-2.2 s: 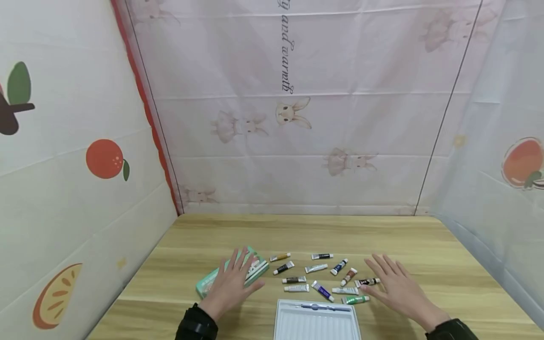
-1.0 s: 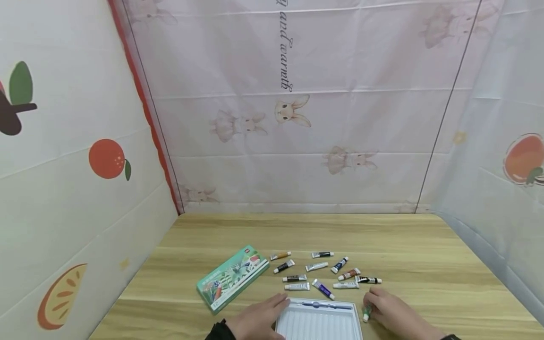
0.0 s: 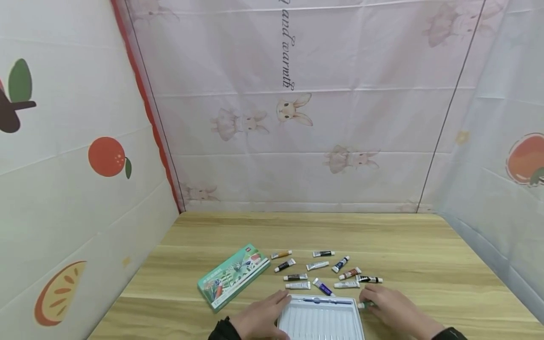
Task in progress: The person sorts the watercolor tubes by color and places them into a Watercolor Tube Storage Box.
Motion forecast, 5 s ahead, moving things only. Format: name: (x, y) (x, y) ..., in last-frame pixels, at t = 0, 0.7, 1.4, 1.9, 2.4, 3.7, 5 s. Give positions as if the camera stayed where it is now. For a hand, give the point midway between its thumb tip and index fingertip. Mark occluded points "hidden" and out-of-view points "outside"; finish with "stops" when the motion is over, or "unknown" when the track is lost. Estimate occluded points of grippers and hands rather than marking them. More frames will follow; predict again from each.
green paint tube: (366, 305) (350, 313) (347, 328) (353, 332) hidden (351, 324) (351, 324)
black paint tube with white markings: (370, 279) (370, 279) (370, 279) (370, 279) (370, 279) (368, 282) (355, 292)
right hand: (359, 305) (341, 315) (339, 328) (346, 332) (344, 333) (361, 284) (348, 293)

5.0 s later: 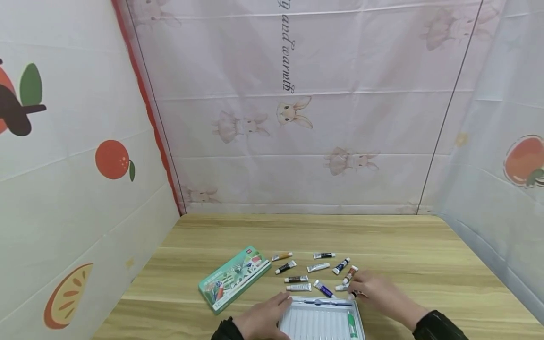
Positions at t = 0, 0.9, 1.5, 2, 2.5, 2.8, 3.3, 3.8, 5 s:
black paint tube with white markings: (355, 294) (340, 322) (341, 328) (346, 331) (346, 327) (345, 325) stops
right hand: (348, 294) (331, 324) (335, 328) (337, 332) (340, 334) (338, 335) (329, 280) (323, 259) (321, 260)

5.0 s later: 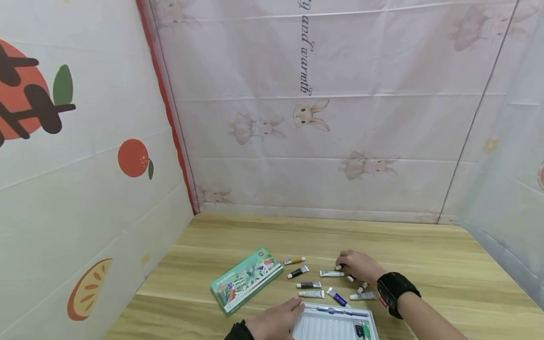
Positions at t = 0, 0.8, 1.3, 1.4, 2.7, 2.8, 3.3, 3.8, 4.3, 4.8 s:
black paint tube: (341, 266) (339, 276) (341, 291) (340, 293) hidden hidden hidden hidden hidden hidden
right hand: (335, 267) (334, 277) (333, 292) (334, 294) (339, 336) (338, 338) outside outside stops

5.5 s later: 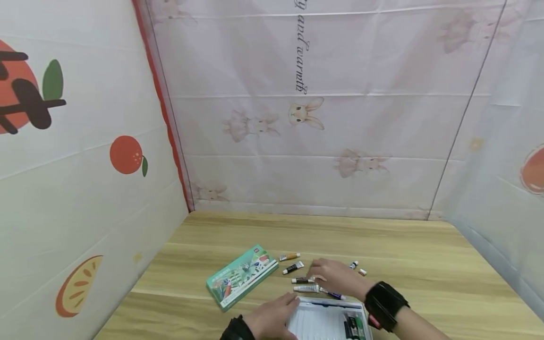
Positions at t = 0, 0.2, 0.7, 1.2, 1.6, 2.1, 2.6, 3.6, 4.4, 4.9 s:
dark paint tube: (293, 268) (293, 268) (289, 269) (293, 269) (299, 275) (306, 287) (318, 301) (329, 326) (344, 334) (343, 333)
right hand: (307, 281) (292, 270) (284, 268) (289, 270) (294, 274) (301, 289) (311, 302) (321, 327) (335, 333) (336, 336)

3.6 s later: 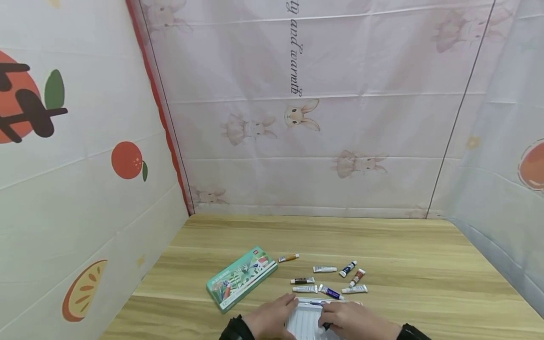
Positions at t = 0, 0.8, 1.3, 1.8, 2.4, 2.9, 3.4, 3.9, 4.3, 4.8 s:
dark paint tube: (327, 325) (342, 332) (341, 332) stops
red-brown paint tube: (357, 278) (357, 278) (357, 278) (357, 278) (354, 280) (353, 281) (353, 280) (351, 282) (342, 290) (334, 310)
right hand: (319, 326) (333, 332) (334, 335) (334, 327) (347, 280) (347, 280) (347, 279) (346, 281) (337, 292) (327, 310)

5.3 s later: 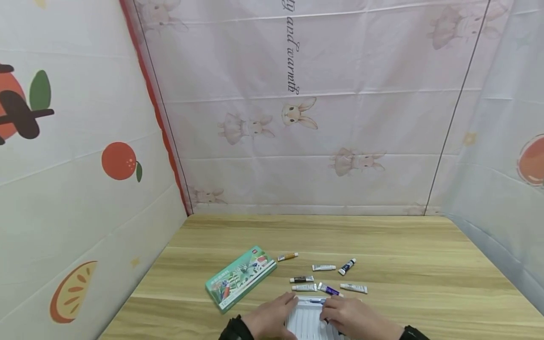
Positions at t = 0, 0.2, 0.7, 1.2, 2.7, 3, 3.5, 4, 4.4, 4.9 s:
red-brown paint tube: (327, 321) (325, 327) (330, 332) (334, 327) (333, 324) (333, 324) (333, 324) (333, 324) (333, 324) hidden
purple paint tube: (331, 291) (331, 291) (331, 291) (331, 291) (334, 286) (331, 286) (329, 284) (322, 302) (319, 315) (323, 326)
right hand: (318, 322) (316, 328) (323, 331) (328, 332) (327, 287) (325, 288) (321, 287) (314, 303) (311, 315) (315, 328)

